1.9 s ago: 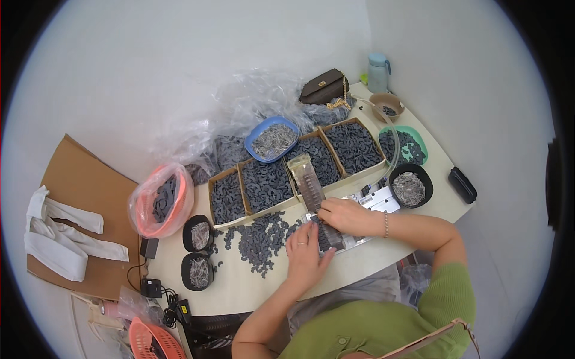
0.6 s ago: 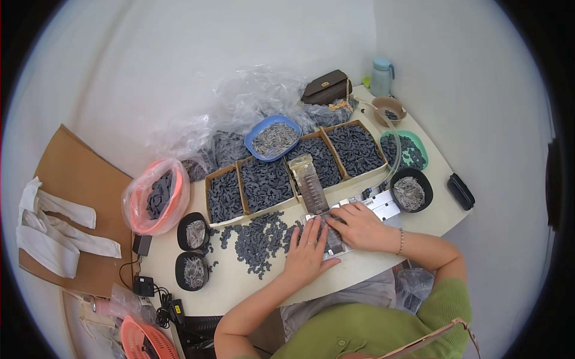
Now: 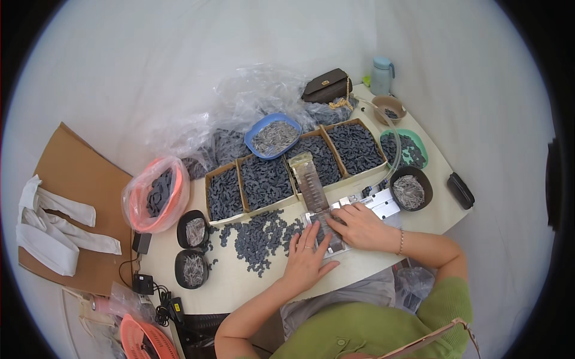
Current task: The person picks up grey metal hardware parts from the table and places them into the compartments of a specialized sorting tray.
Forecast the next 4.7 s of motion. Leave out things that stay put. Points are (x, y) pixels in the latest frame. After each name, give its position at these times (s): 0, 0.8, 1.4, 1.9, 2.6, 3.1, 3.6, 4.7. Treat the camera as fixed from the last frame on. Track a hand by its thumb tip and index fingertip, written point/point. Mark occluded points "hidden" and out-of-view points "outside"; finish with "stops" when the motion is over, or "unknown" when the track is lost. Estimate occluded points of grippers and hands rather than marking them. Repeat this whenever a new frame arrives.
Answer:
hinged metal jig lid with taped end: (308, 181) (308, 181) (310, 185) (326, 232) (311, 185) stops
left hand: (336, 263)/(328, 234) (328, 267)/(318, 236) (319, 247)/(303, 219) (299, 258)/(291, 236) (320, 256)/(320, 241) (294, 218)/(293, 214) (204, 189)/(201, 182) (325, 250)/(324, 247)
right hand: (343, 232)/(330, 218) (330, 232)/(331, 225) (297, 150)/(299, 143) (338, 275)/(331, 261) (315, 179)/(311, 161) (369, 156)/(366, 152) (355, 161)/(346, 156) (335, 234)/(325, 230)

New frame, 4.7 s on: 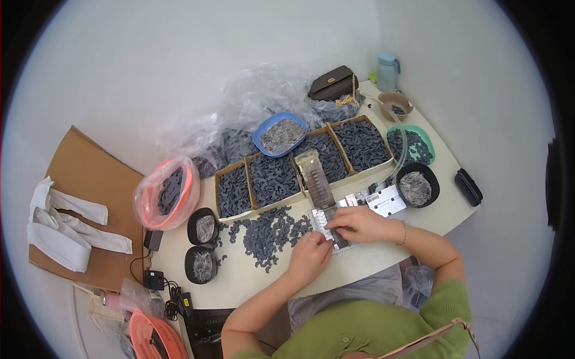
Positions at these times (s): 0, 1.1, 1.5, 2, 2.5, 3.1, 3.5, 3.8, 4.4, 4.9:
left hand: (332, 247)/(330, 244) (268, 180)/(269, 178) (321, 233)/(325, 227) (330, 256)/(333, 241) (308, 232)/(307, 228) (318, 248)/(321, 236) (300, 230)/(302, 225) (316, 225)/(319, 219) (327, 243)/(329, 226) (296, 241)/(298, 230)
right hand: (342, 231)/(331, 227) (340, 179)/(339, 179) (328, 165)/(329, 165) (333, 195)/(328, 191) (339, 244)/(332, 237) (304, 220)/(302, 218) (337, 236)/(330, 226) (333, 234)/(331, 226) (329, 214)/(325, 211) (306, 215)/(303, 214)

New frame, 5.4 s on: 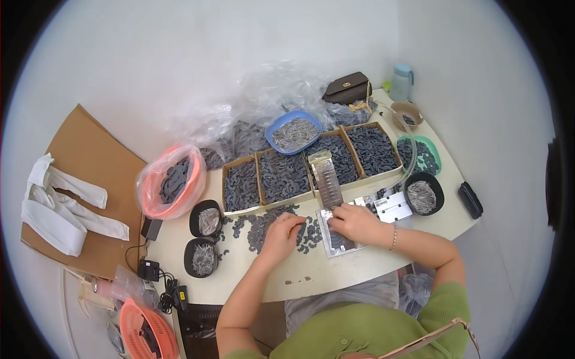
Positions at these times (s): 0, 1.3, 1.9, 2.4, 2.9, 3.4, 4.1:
left hand: (300, 226)/(303, 223) (261, 238)/(261, 226) (200, 255)/(197, 250) (302, 246)/(301, 239) (323, 221)/(322, 215) stops
right hand: (334, 233)/(335, 222) (366, 194)/(367, 190) (340, 222)/(331, 214) (337, 223)/(332, 215) (470, 171)/(452, 203) (541, 226)/(510, 253) (543, 234)/(513, 258)

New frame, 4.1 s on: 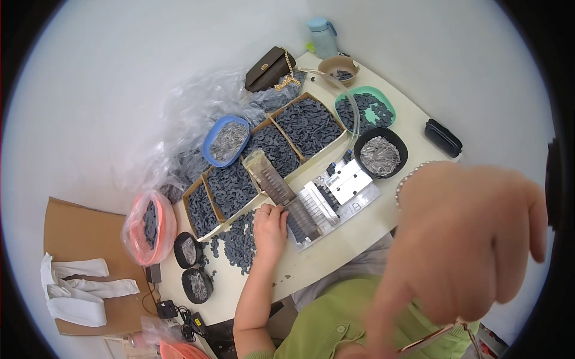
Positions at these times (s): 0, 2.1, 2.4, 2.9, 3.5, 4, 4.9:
left hand: (285, 214)/(281, 209) (194, 280)/(191, 280) (198, 284)/(196, 285) (280, 247)/(278, 243) (311, 242)/(310, 233) (329, 252)/(313, 231) (233, 246)/(216, 234)
right hand: (540, 245)/(492, 260) (378, 163)/(376, 156) (381, 156)/(379, 151) (339, 195)/(332, 191) (324, 226)/(314, 226) (326, 214)/(315, 225) (333, 230)/(319, 228)

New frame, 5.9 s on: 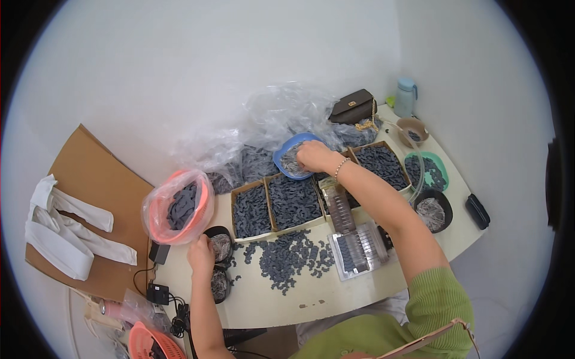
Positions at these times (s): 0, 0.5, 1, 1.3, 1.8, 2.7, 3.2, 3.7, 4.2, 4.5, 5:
left hand: (212, 243)/(209, 243) (344, 262)/(348, 258) (345, 268)/(353, 255) (334, 264)/(333, 243) (353, 267)/(342, 238) (343, 269)/(350, 249) (347, 273)/(347, 251) (350, 274)/(347, 251) (344, 270)/(341, 250) (350, 273)/(345, 250) (323, 253)/(318, 235)
right hand: (305, 165)/(305, 162) (310, 160)/(312, 158) (322, 156)/(324, 157) (350, 239)/(350, 235) (360, 244)/(353, 236) (360, 252)/(355, 237) (367, 268)/(361, 250) (357, 254)/(356, 245) (358, 256)/(357, 246) (342, 209)/(344, 206) (330, 190)/(334, 180)

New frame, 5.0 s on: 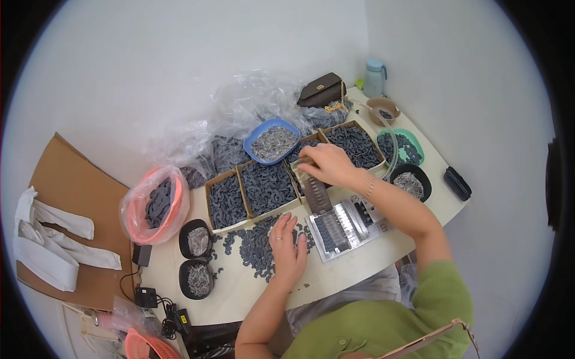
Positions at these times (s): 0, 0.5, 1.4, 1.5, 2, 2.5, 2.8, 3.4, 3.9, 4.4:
hinged metal jig lid with taped end: (313, 187) (332, 232) (310, 185) stops
assembled grey link strip: (324, 234) (323, 233) (321, 232) (323, 233) (161, 190) hidden hidden hidden hidden hidden
left hand: (302, 237)/(294, 218) (298, 243)/(293, 227) (327, 254)/(324, 248) (326, 251)/(325, 247) (158, 187)/(152, 186) (231, 199)/(227, 199) (225, 199)/(224, 196) (318, 263)/(326, 249) (286, 230)/(290, 223) (271, 200)/(267, 197)
right hand: (302, 172)/(306, 162) (346, 276)/(339, 263) (336, 148)/(330, 143) (354, 140)/(350, 136) (345, 148)/(341, 146) (345, 173)/(343, 169) (341, 221)/(336, 218) (340, 237)/(337, 233) (343, 260)/(329, 247) (337, 192)/(335, 191)

